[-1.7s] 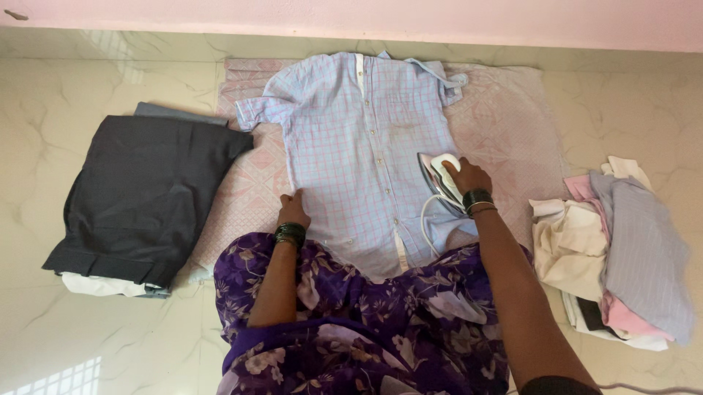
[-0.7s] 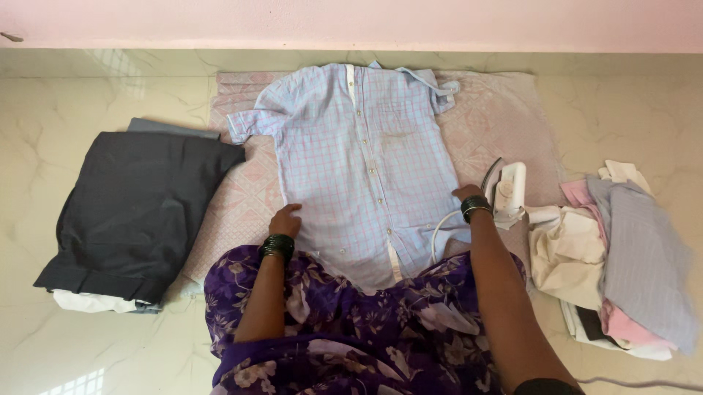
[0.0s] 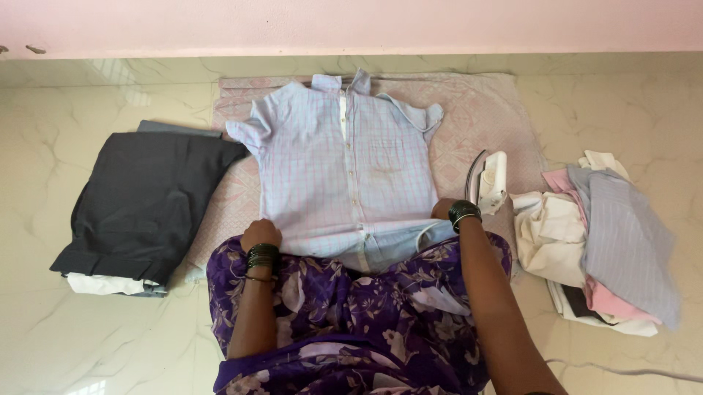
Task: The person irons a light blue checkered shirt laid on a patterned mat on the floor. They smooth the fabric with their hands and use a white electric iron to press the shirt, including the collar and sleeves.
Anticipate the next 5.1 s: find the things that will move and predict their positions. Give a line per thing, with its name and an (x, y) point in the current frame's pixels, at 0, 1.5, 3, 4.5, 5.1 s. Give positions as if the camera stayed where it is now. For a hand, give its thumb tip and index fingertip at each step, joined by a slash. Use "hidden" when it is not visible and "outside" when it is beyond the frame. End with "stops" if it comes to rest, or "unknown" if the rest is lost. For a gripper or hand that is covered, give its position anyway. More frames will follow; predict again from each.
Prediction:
white electric iron: (489, 181) (488, 183) (415, 168) (385, 182) (365, 159)
left hand: (274, 227)/(272, 228) (387, 266)/(391, 245) (401, 241)/(392, 215) (327, 225)/(327, 218) (332, 216)/(331, 212)
right hand: (431, 216)/(432, 216) (487, 184)/(507, 180) (419, 167)/(430, 154) (388, 176)/(398, 168) (366, 151)/(378, 142)

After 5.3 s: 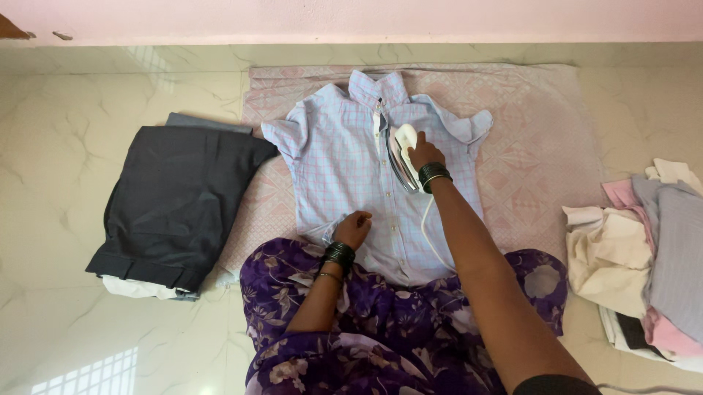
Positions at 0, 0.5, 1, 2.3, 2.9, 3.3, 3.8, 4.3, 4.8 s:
white electric iron: (404, 156) (410, 188) (421, 198) (445, 201) (445, 178) (432, 176) (422, 192) (424, 168) (430, 172)
right hand: (409, 149)/(421, 138) (415, 182)/(427, 172) (424, 195)/(440, 190) (450, 196)/(466, 192) (452, 173)/(467, 168) (437, 172)/(453, 162) (425, 181)/(441, 180) (427, 156)/(443, 156) (429, 109)/(431, 105)

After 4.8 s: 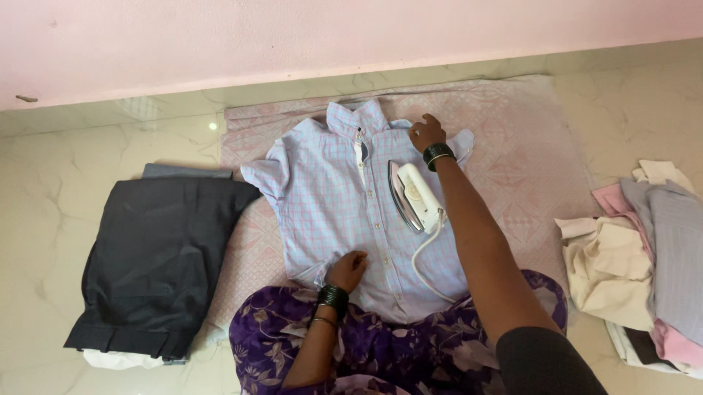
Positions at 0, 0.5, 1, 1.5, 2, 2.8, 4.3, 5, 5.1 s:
white electric iron: (414, 197) (414, 197) (422, 212) (415, 187) (412, 153) (398, 169) (367, 254) (353, 198) (354, 194)
left hand: (365, 264)/(363, 256) (365, 265)/(363, 257) (367, 264)/(364, 256) (366, 266)/(364, 256) (365, 266)/(363, 257) (365, 265)/(363, 257) (336, 284)/(335, 282) (349, 282)/(339, 278) (350, 281)/(339, 278)
right hand: (407, 133)/(409, 129) (421, 117)/(425, 102) (424, 213)/(418, 183) (421, 183)/(422, 152) (418, 146)/(424, 115) (406, 163)/(406, 130) (372, 250)/(375, 215) (352, 191)/(365, 162) (352, 187)/(367, 158)

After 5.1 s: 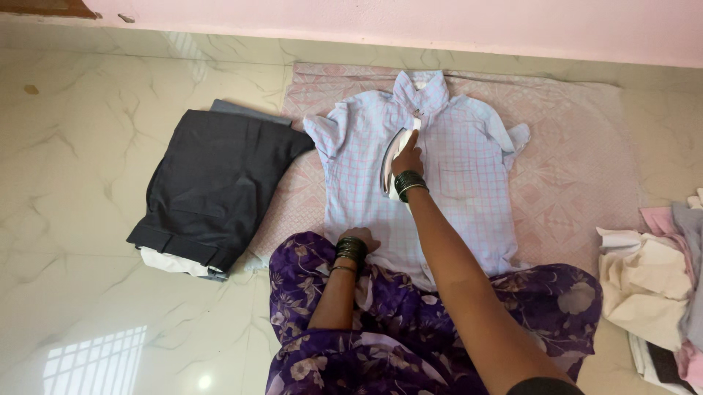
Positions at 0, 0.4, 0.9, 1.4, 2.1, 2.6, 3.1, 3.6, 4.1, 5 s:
white electric iron: (398, 162) (379, 178) (384, 166) (372, 163) (362, 180) (392, 189) (386, 194) (467, 199) (563, 224) (568, 224)
left hand: (379, 242)/(367, 239) (379, 239)/(368, 236) (378, 239)/(370, 238) (375, 240)/(371, 240) (376, 240)/(371, 237) (373, 237)/(369, 234) (373, 235)/(369, 233) (373, 235)/(368, 235) (393, 238)/(389, 235) outside
right hand: (398, 155)/(418, 130) (385, 172)/(381, 141) (386, 159)/(393, 130) (373, 158)/(373, 128) (366, 177)/(368, 147) (397, 181)/(408, 153) (389, 187)/(398, 158) (472, 194)/(479, 177) (569, 216)/(587, 208) (498, 209)/(508, 199)

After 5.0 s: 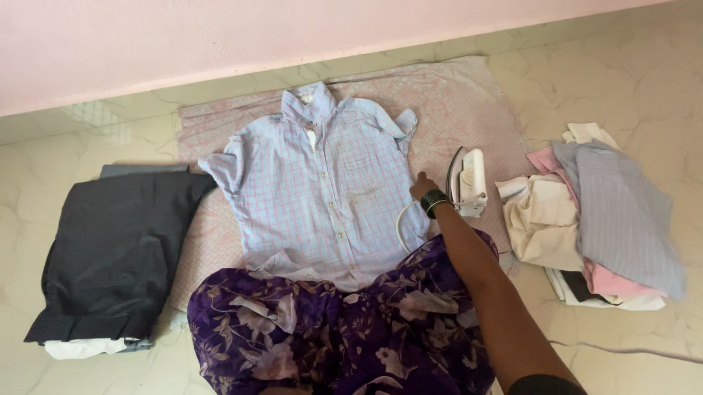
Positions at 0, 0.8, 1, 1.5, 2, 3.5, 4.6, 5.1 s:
right hand: (413, 184)/(420, 172) (411, 193)/(415, 189) (410, 193)/(415, 188) (410, 192)/(414, 187) (399, 188)/(393, 172) (395, 196)/(393, 188) (395, 140)/(410, 126) (348, 173)/(350, 154)

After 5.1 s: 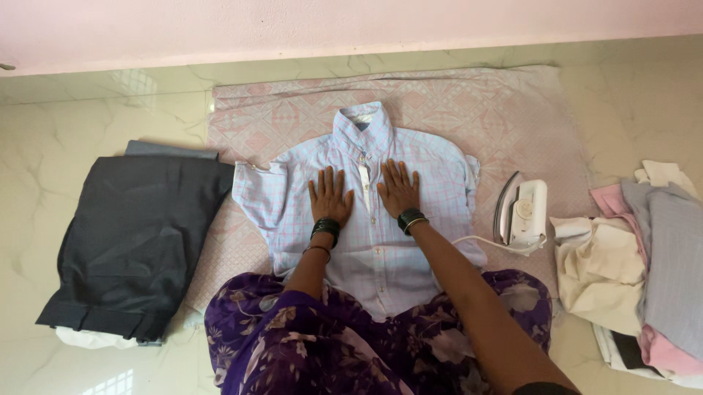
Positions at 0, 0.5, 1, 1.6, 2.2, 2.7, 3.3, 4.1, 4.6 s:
left hand: (351, 192)/(339, 170) (358, 177)/(354, 162) (363, 178)/(355, 157) (363, 179)/(359, 159) (359, 190)/(355, 168) (362, 228)/(364, 213) (372, 171)/(366, 170) (388, 230)/(381, 205) (391, 263)/(385, 235)
right hand: (379, 186)/(384, 165) (370, 178)/(366, 161) (371, 172)/(363, 158) (372, 175)/(361, 157) (381, 194)/(381, 171) (378, 228)/(374, 208) (380, 256)/(375, 241) (409, 233)/(407, 214) (523, 204)/(538, 199)

